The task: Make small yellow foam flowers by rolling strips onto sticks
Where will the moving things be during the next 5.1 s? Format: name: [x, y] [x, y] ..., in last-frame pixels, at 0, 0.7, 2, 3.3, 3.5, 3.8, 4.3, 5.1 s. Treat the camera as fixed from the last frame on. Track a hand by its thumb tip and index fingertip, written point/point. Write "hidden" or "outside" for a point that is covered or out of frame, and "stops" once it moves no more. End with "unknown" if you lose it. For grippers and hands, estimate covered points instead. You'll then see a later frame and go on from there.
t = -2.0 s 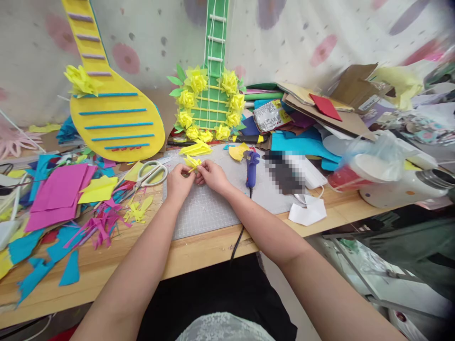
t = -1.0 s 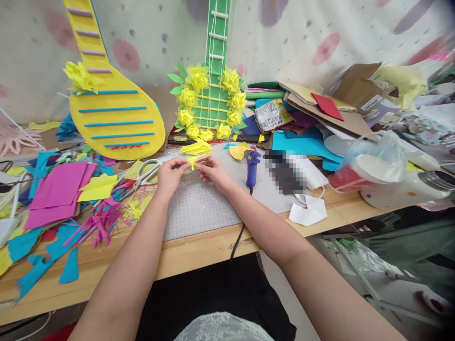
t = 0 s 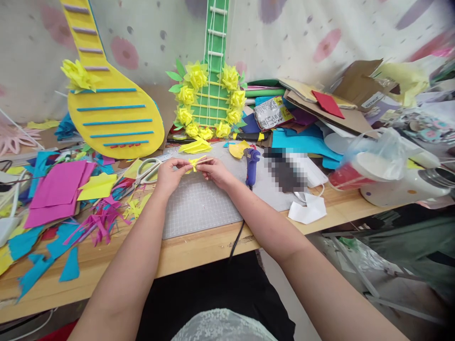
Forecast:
small yellow foam flower on a stick: [193, 164] [194, 164] [193, 163] [188, 158] [187, 156] [183, 156] [185, 151] [189, 155]
thin wooden stick: [205, 161] hidden hidden [188, 168] [188, 168] [187, 166] [201, 155] [203, 157]
left hand: [192, 166]/[189, 164] [193, 169]/[191, 170] [195, 171]/[190, 164] [183, 161]/[183, 164] [180, 159]/[185, 164] [181, 160]/[184, 167] [185, 162]/[180, 168] [192, 165]/[192, 163]

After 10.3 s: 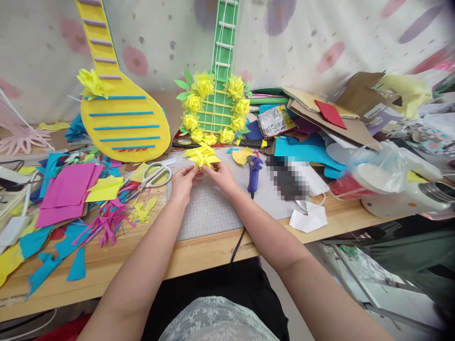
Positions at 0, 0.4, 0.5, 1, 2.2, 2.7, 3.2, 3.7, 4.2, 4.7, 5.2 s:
left hand: [199, 166]/[197, 167] [199, 166]/[196, 167] [199, 165]/[195, 166] [190, 165]/[188, 163] [192, 163]/[190, 163] [199, 166]/[199, 164] [197, 166]/[198, 165] [199, 167]/[200, 166] [198, 165]/[199, 164] [195, 160]/[195, 161] [193, 160]/[195, 161]
right hand: [201, 166]/[202, 162] [201, 165]/[202, 164] [201, 165]/[204, 163] [193, 172]/[200, 175] [202, 168]/[199, 164] [203, 165]/[205, 159] [203, 167]/[208, 168] [202, 167]/[205, 167] [202, 166]/[206, 166] [202, 166]/[204, 168] [199, 168]/[205, 172]

